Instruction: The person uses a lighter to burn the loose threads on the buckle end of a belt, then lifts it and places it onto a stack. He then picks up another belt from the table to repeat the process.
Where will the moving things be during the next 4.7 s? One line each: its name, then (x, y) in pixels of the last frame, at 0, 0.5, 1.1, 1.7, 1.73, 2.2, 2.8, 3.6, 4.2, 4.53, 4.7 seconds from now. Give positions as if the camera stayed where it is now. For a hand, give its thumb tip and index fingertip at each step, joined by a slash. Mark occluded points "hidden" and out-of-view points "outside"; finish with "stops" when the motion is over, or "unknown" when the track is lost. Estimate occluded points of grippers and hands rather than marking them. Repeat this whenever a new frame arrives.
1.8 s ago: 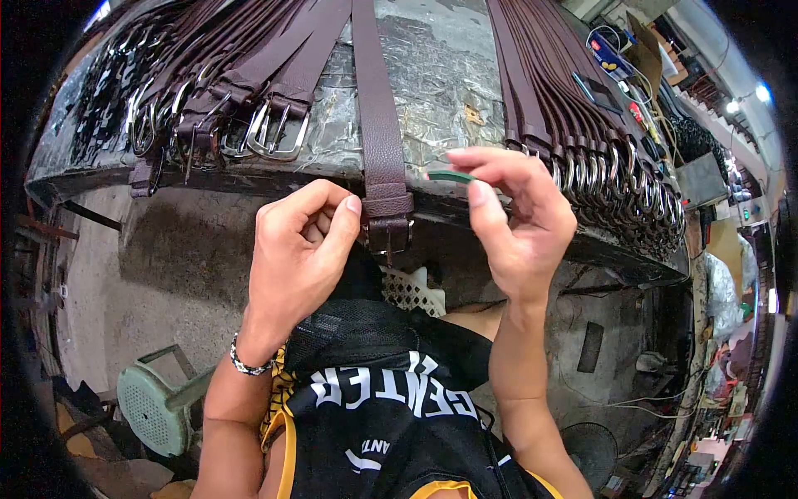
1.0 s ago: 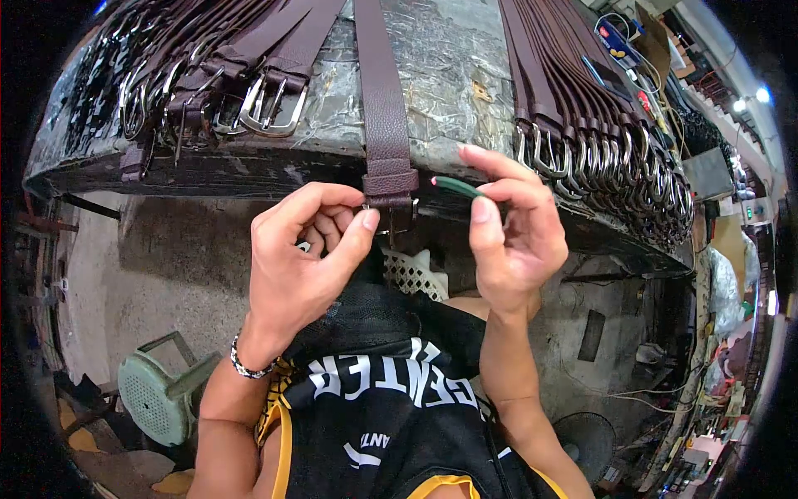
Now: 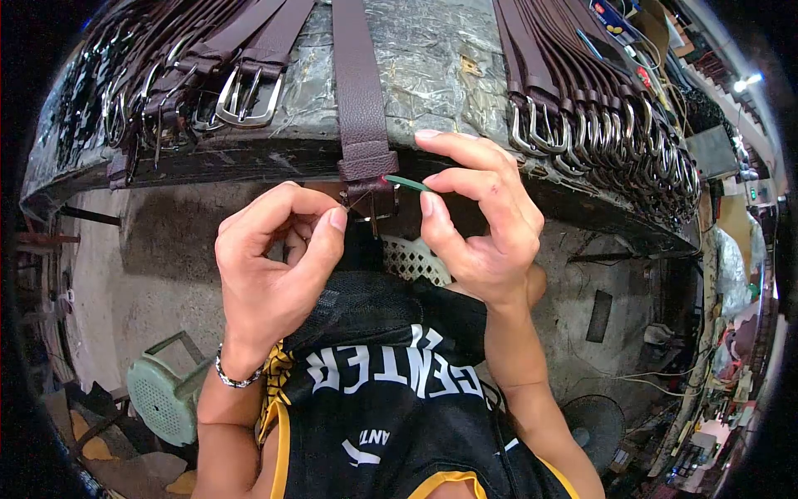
brown leather belt with metal buckle: (359, 94) (360, 95) (361, 94) (361, 96) (361, 96) (359, 83) (398, 58) (371, 83) (371, 91) stops
green smouldering incense stick: (409, 183) (408, 183) (381, 190) (369, 188) (369, 188) (498, 166) (560, 185) (470, 148) (388, 155) stops
left hand: (335, 212)/(331, 218) (333, 212)/(331, 220) (323, 215)/(320, 222) (327, 214)/(322, 221) (328, 213)/(323, 220) (277, 174)/(245, 208) (377, 156)/(401, 137) (345, 172)/(345, 161) (337, 183)/(339, 170) stops
right hand: (431, 195)/(438, 179) (424, 193)/(434, 183) (402, 200)/(411, 188) (389, 199)/(397, 187) (389, 199)/(396, 187) (508, 182)/(520, 167) (574, 200)/(576, 190) (496, 145)/(496, 145) (418, 163)/(421, 151) (414, 164)/(418, 149) (410, 164)/(419, 151)

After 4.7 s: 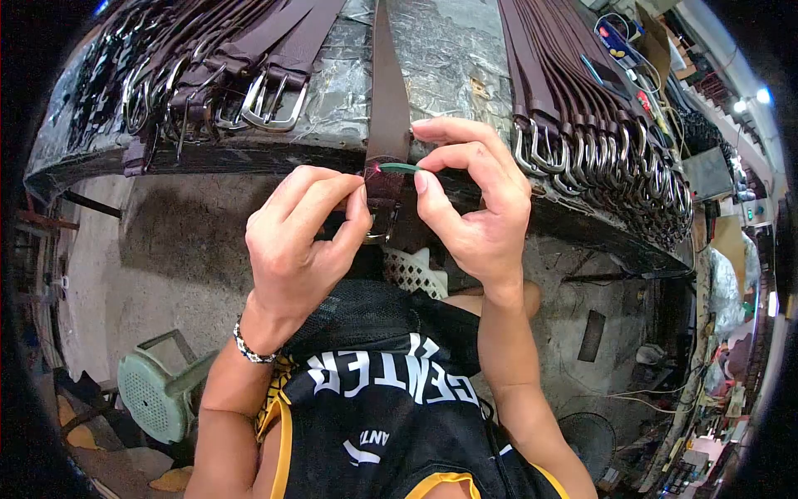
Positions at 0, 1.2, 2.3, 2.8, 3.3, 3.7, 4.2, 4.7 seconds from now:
brown leather belt with metal buckle: (390, 110) (389, 117) (384, 127) (388, 114) (388, 134) stops
green smouldering incense stick: (400, 167) (411, 166) (380, 199) (446, 159) (400, 99) (407, 88) stops
left hand: (357, 192)/(357, 181) (302, 185)/(284, 209) (355, 225)/(347, 232) (355, 196)/(337, 190) (359, 188)/(363, 186) (405, 203)/(361, 213) (391, 198)/(376, 208) (389, 212)/(387, 215)
right hand: (422, 178)/(432, 166) (432, 177)/(437, 164) (403, 212)/(408, 198) (463, 172)/(467, 156) (428, 109)/(424, 100) (434, 98)/(429, 98) stops

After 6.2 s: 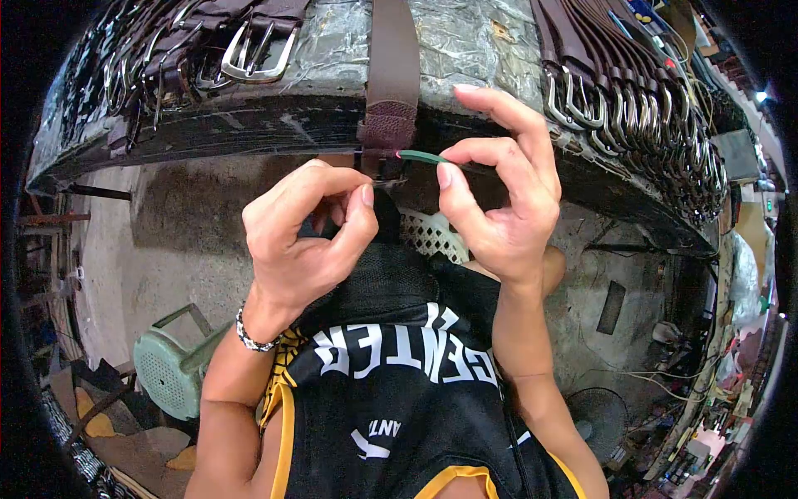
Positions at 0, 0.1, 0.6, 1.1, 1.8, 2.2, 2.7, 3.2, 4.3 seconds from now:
brown leather belt with metal buckle: (393, 81) (393, 81) (394, 100) (388, 102) (388, 107) (387, 108) (388, 109) hidden (387, 97)
green smouldering incense stick: (423, 156) (436, 148) (478, 147) (452, 156) (434, 159) (434, 160) (433, 160) (433, 160) (542, 125)
left hand: (358, 185)/(357, 185) (347, 179)/(341, 184) (374, 164)/(375, 179) (360, 156)/(359, 188) (364, 156)/(359, 185) stops
right hand: (452, 167)/(457, 152) (460, 162)/(469, 146) (500, 159)/(514, 145) (479, 165)/(489, 151) (458, 170)/(471, 155) unknown

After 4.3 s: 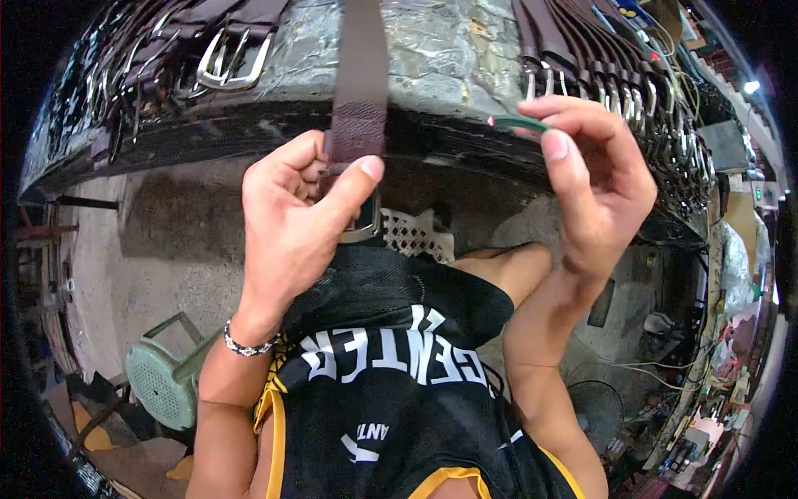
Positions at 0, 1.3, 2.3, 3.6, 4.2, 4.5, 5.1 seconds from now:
brown leather belt with metal buckle: (360, 100) (366, 84) (369, 64) (367, 70) (367, 70) (367, 70) (371, 82)
green smouldering incense stick: (520, 122) (491, 116) (425, 114) (411, 120) (406, 120) (404, 120) (453, 85)
left hand: (373, 163)/(368, 168) (318, 139)/(339, 163) (368, 143)/(372, 119) (342, 146)/(329, 161) (310, 143)/(296, 163) (320, 143)/(307, 139) (370, 113)/(375, 137)
right hand: (543, 135)/(546, 124) (524, 125)/(522, 112) (451, 125)/(462, 115) (435, 132)/(447, 120) unknown

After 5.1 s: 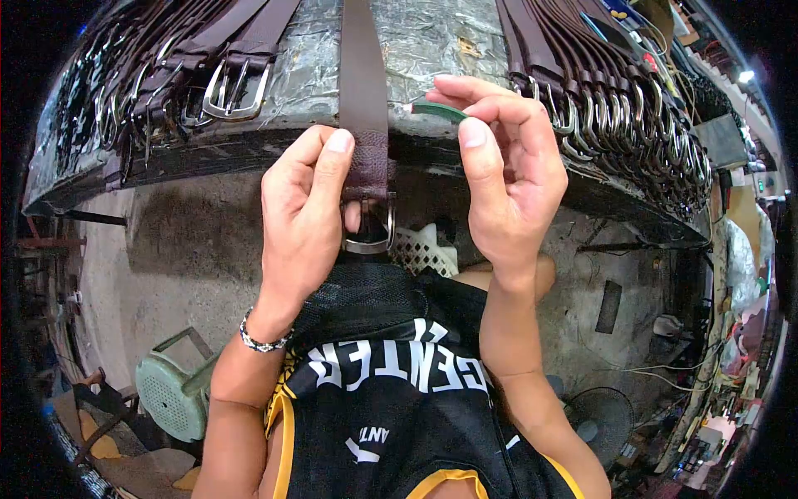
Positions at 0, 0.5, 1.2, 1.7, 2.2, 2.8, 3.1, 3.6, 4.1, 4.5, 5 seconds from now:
brown leather belt with metal buckle: (364, 110) (366, 102) (360, 115) (362, 119) (367, 130) (364, 57) outside outside outside outside hidden
green smouldering incense stick: (439, 110) (423, 131) (406, 149) (425, 158) (417, 191) (423, 188) (508, 184) (573, 191) (591, 165) (772, 225) hidden
left hand: (364, 139)/(370, 161) (344, 123)/(379, 159) (336, 123)/(376, 159) (329, 136)/(373, 161) (339, 143)/(376, 175) (356, 148)/(373, 178) (334, 150)/(397, 166) (397, 149)/(398, 180) outside/(466, 7) unknown
right hand: (463, 123)/(464, 114) (454, 139)/(454, 129) (435, 153)/(443, 142) (456, 166)/(460, 149) (447, 193)/(452, 177) (454, 194)/(462, 179) (537, 193)/(530, 182) (596, 210)/(580, 202) (613, 165)/(590, 151) (772, 214)/(756, 211) unknown

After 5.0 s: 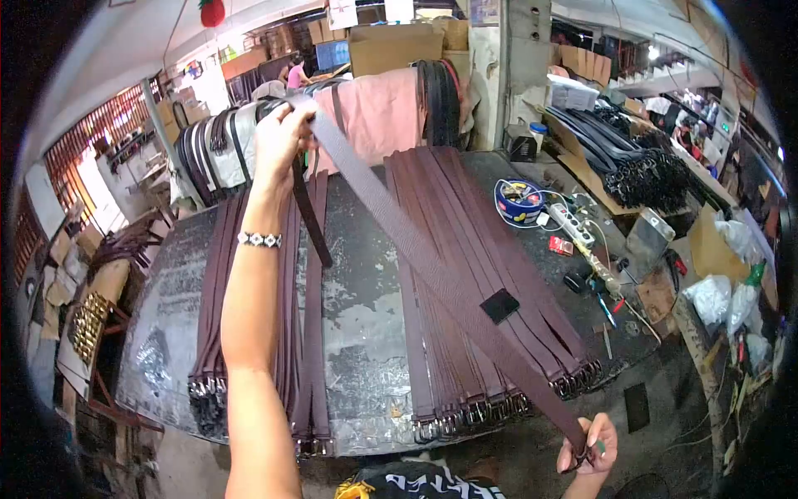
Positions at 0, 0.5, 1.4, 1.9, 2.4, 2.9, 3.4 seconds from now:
brown leather belt with metal buckle: (405, 237) (407, 266) (432, 248) (425, 295) (422, 297) (410, 281) (399, 281)
green smouldering incense stick: (600, 447) outside (497, 429) (468, 423) (495, 447) (463, 424) (440, 404)
left hand: (309, 109)/(311, 113) (318, 156)/(304, 120) (395, 149)/(393, 142) (431, 349)/(428, 374) (445, 334)/(444, 336) (432, 330)/(436, 328) (418, 326)/(410, 321)
right hand: (599, 447)/(592, 437) outside (499, 424)/(496, 423) (469, 424)/(466, 423) (500, 443)/(494, 446) (467, 427)/(461, 427) (443, 408)/(438, 408)

